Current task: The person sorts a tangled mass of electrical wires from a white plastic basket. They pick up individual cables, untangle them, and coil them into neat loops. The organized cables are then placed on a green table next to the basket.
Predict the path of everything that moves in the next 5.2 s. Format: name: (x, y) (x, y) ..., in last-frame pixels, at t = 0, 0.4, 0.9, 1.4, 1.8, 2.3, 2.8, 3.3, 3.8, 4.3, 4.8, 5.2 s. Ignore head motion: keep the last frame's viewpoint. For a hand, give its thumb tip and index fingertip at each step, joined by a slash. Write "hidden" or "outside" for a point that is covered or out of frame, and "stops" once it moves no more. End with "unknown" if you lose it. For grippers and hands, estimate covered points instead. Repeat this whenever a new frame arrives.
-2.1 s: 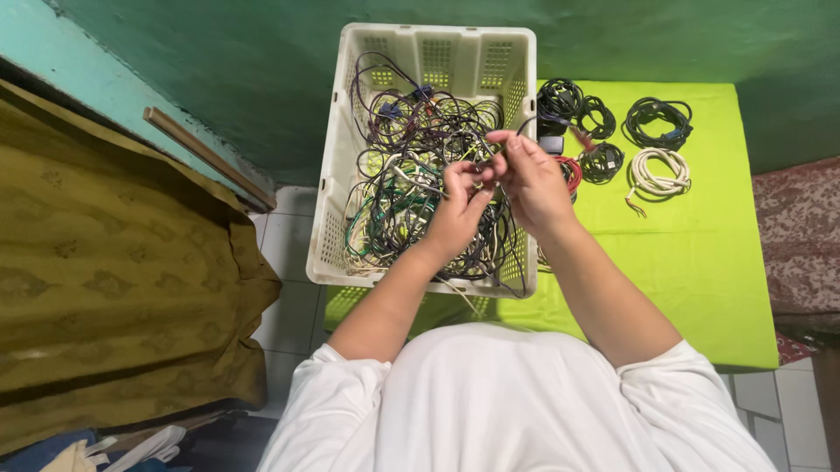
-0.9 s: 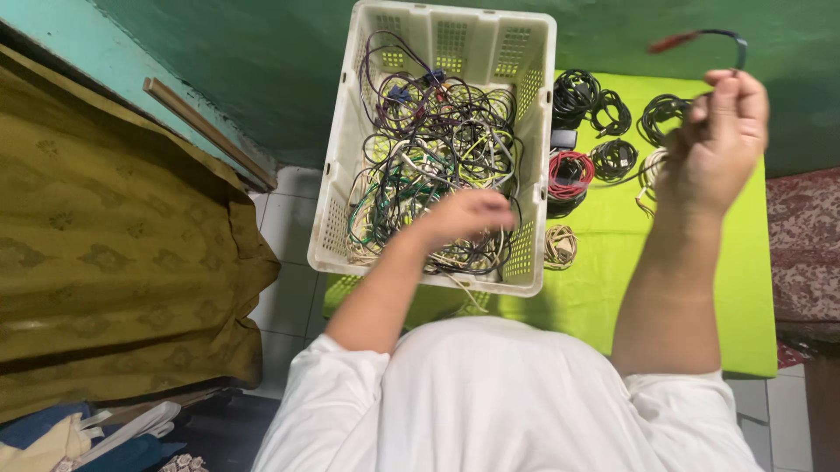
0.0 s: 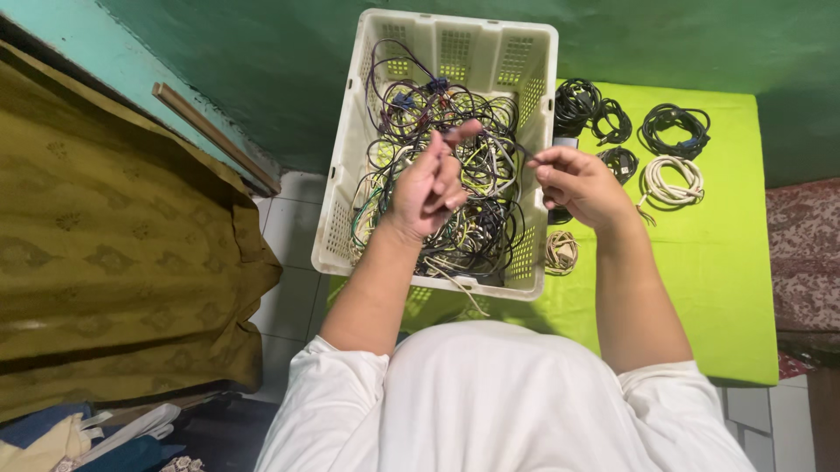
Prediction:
dark purple cable with red plugs: (505, 147) (486, 176) (476, 225) (516, 201) (506, 192) (510, 199) (515, 198) (512, 217) (529, 203) (511, 211) (519, 210) (526, 205)
left hand: (430, 137)/(471, 133) (437, 132)/(461, 121) (453, 157)/(460, 182) (490, 189)/(492, 200) (489, 172)/(489, 179) (485, 182)/(489, 187) (511, 203)/(507, 201) (507, 191)/(513, 199) (506, 190)/(517, 189) (503, 182)/(507, 187) (508, 189)/(510, 191) (532, 215)/(527, 199)
right hand: (539, 168)/(533, 161) (493, 199)/(492, 176) (495, 237)/(494, 228) (532, 177)/(545, 173) (504, 197)/(504, 182) (523, 201)/(526, 180) (529, 198)/(527, 179) (513, 218)/(510, 204) (550, 190)/(554, 173) (536, 210)/(531, 203) (539, 195)/(527, 190) (542, 193)/(537, 187)

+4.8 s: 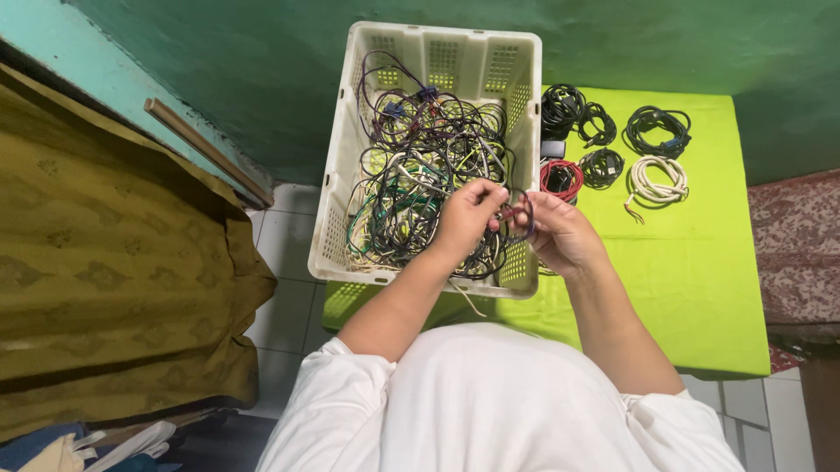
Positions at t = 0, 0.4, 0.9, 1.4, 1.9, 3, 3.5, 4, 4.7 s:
dark purple cable with red plugs: (514, 215) (521, 210) (532, 216) (500, 185) (515, 171) (523, 190) (510, 178) (502, 180) (504, 212)
left hand: (502, 194)/(505, 197) (526, 219)/(521, 204) (516, 208)/(519, 186) (481, 171)/(483, 167) (498, 192)/(495, 187) (490, 189)/(497, 204) (469, 175)/(488, 178) (477, 161)/(485, 181) (501, 177)/(497, 209)
right hand: (533, 200)/(521, 195) (536, 197)/(531, 192) (542, 190)/(535, 192) (518, 208)/(512, 197) (540, 167)/(533, 167) (572, 176)/(563, 173) (535, 181)/(525, 190) (523, 186)/(514, 195) (511, 203)/(504, 204)

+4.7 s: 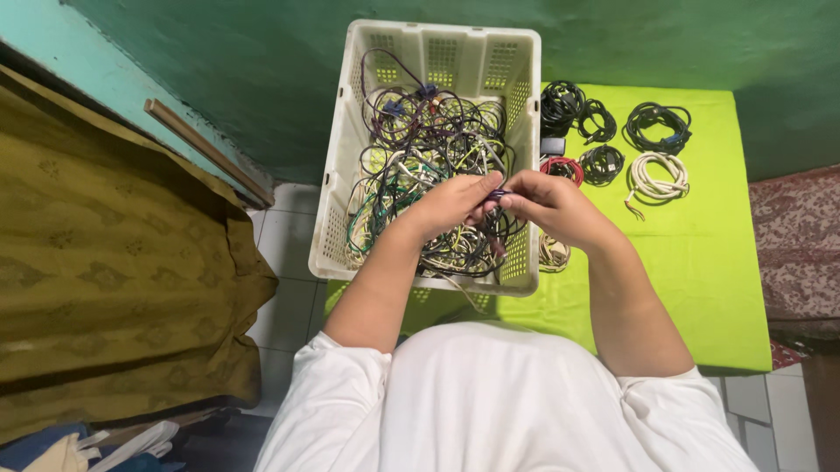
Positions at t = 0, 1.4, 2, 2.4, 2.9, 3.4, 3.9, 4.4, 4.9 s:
dark purple cable with red plugs: (499, 210) (501, 224) (498, 187) (509, 199) (502, 171) (500, 224) (457, 155) (481, 171) (495, 194)
left hand: (495, 175)/(492, 207) (510, 222)/(498, 217) (470, 188)/(483, 191) (502, 186)/(498, 202) (469, 175)/(486, 186) (493, 215)/(487, 217) (418, 133)/(434, 149) (448, 151)/(465, 165) (475, 168)/(486, 168)
right hand: (506, 200)/(499, 202) (510, 212)/(509, 219) (519, 187)/(509, 181) (517, 189)/(511, 193) (521, 183)/(512, 168) (505, 222)/(508, 207) (558, 156)/(552, 145) (515, 176)/(512, 141) (512, 186)/(503, 182)

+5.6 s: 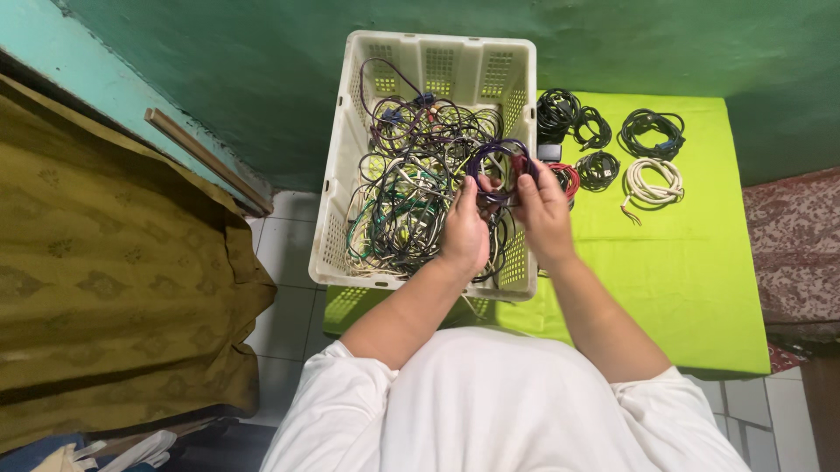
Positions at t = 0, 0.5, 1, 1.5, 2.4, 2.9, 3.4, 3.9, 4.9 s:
dark purple cable with red plugs: (500, 172) (513, 212) (496, 179) (502, 208) (509, 233) (482, 177) (498, 192) (486, 191) (494, 182)
left hand: (463, 178)/(486, 185) (500, 187)/(503, 207) (464, 182)/(484, 192) (500, 190)/(500, 199) (510, 212)/(505, 225) (444, 151)/(458, 172) (471, 167)/(484, 187) (461, 169)/(475, 186) (456, 165)/(470, 182)
right hand: (522, 178)/(515, 161) (527, 191)/(519, 179) (526, 177)/(511, 166) (507, 187)/(513, 193) (510, 225)/(512, 222) (544, 185)/(535, 170) (530, 192)/(516, 187) (531, 189)/(538, 176) (509, 207)/(518, 202)

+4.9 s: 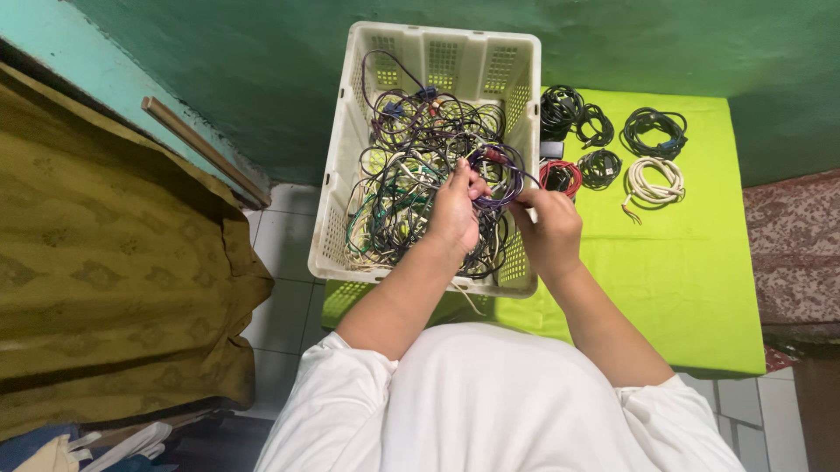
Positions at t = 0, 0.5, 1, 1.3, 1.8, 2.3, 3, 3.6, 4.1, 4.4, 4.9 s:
dark purple cable with red plugs: (496, 177) (499, 178) (496, 178) (474, 174) (476, 177) (498, 175) (495, 213) (498, 206) (501, 204) (503, 199) (504, 192)
left hand: (458, 160)/(472, 178) (466, 168)/(481, 170) (470, 163)/(485, 173) (441, 155)/(454, 161) (451, 161)/(460, 164) (465, 169)/(478, 169) (489, 182)/(491, 201) (483, 174)/(488, 191) (485, 173)/(490, 190) (485, 170)/(493, 185) (477, 163)/(489, 179)
right hand: (512, 202)/(520, 198) (530, 207)/(531, 192) (481, 222)/(477, 206) (480, 252)/(474, 234) (483, 242)/(477, 229) (512, 209)/(511, 189) (529, 213)/(524, 198) (537, 196)/(532, 195) (540, 190)/(537, 185) (539, 189)/(538, 184) (532, 198)/(537, 191)

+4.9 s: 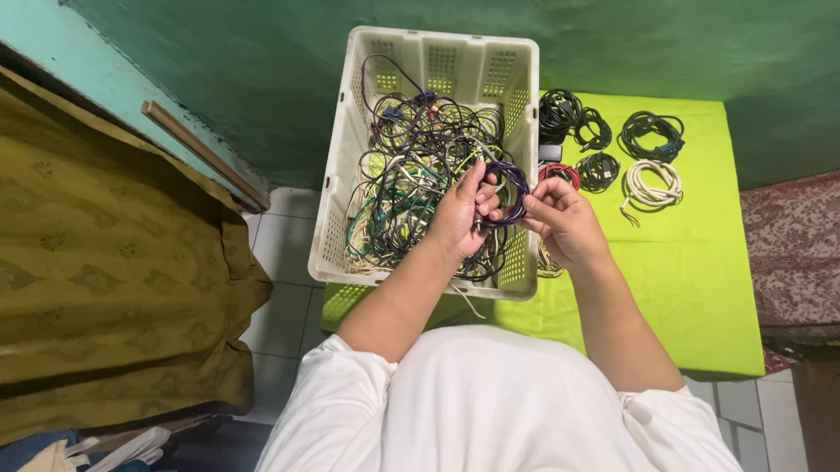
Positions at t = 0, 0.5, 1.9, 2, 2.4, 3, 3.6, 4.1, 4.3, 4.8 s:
dark purple cable with red plugs: (503, 193) (492, 189) (491, 193) (501, 194) (504, 197) (660, 164) (603, 211) (632, 222) stops
left hand: (476, 164)/(488, 180) (458, 167)/(481, 176) (452, 173)/(476, 165) (473, 183)/(483, 167) (496, 208)/(488, 172) (470, 186)/(473, 175) (465, 190)/(466, 179) (443, 172)/(440, 160) (441, 170)/(436, 157) (423, 179)/(422, 169)
right hand: (531, 199)/(536, 192) (529, 198)/(520, 192) (517, 207)/(509, 190) (524, 207)/(517, 192) (521, 209)/(516, 199) (658, 181)/(663, 174) (610, 212)/(609, 213) (647, 187)/(661, 170) (559, 195)/(550, 174) (499, 191)/(499, 184)

